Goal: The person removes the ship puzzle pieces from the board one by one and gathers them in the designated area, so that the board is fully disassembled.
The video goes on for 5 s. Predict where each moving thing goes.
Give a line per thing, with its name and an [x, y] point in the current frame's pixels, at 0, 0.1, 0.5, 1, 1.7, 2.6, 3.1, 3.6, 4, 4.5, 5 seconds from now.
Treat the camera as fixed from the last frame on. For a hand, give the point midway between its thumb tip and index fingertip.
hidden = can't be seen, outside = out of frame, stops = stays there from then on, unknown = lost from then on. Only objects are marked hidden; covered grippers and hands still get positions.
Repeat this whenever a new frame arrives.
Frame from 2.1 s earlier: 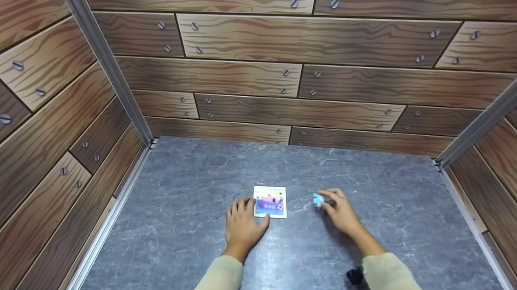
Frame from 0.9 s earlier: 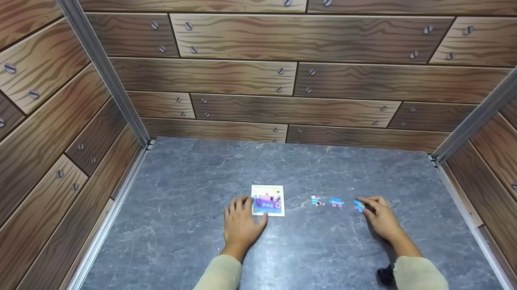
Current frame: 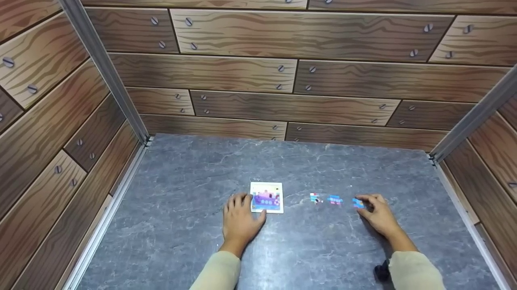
right hand: [361, 205] [361, 204] [366, 199] [358, 189] [279, 194] [269, 199] stops

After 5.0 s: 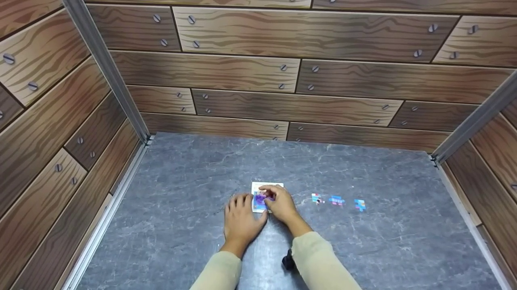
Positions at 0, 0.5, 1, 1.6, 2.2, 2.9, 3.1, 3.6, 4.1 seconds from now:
purple and teal puzzle piece: [259, 197] [260, 197] [260, 197] [261, 198] [268, 201] [297, 215] [308, 218] [318, 218] [319, 219]
right hand: [271, 198] [270, 197] [270, 198] [273, 198] [278, 201] [305, 214] [316, 218] [326, 219] [324, 221]

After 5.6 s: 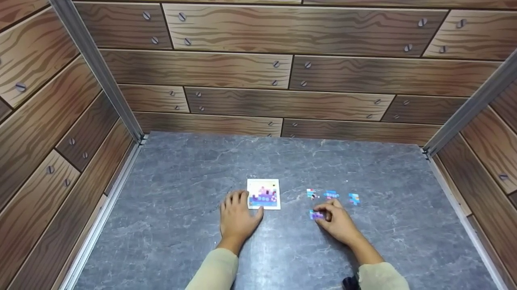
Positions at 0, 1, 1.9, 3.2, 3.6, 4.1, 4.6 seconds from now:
right hand: [320, 217] [284, 193] [273, 194] stops

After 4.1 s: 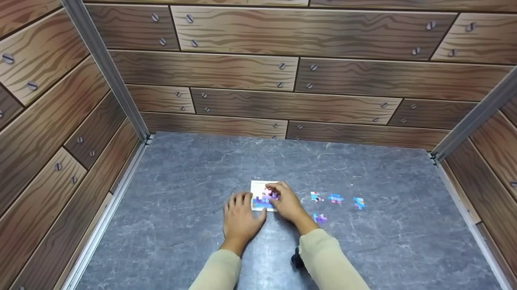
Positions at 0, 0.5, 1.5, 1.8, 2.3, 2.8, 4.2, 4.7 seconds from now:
pink puzzle piece: [267, 195] [268, 194] [269, 193] [273, 193] [280, 198] [304, 203] [339, 218] [339, 218]
right hand: [275, 195] [276, 195] [276, 194] [278, 195] [288, 199] [310, 203] [345, 217] [343, 220]

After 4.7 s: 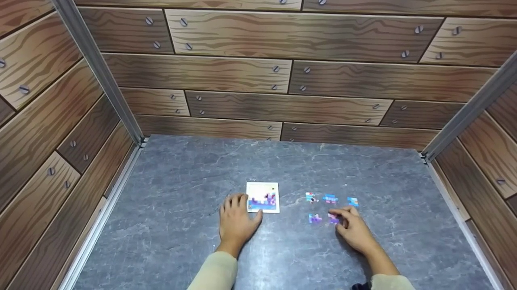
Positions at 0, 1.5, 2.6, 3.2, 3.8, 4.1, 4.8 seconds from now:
right hand: [338, 219] [304, 196] [276, 199] [276, 201] [276, 201] [278, 199] [278, 203]

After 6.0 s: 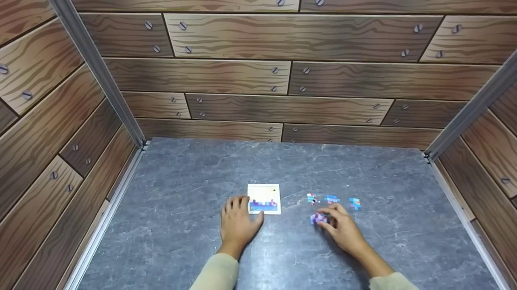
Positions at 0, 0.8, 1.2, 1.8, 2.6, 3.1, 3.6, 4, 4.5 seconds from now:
purple puzzle piece with dark spot: [321, 217] [357, 221] stops
right hand: [323, 219] [359, 221] [359, 222] [361, 219] [359, 220] [356, 210] [302, 200] [274, 199] [266, 202]

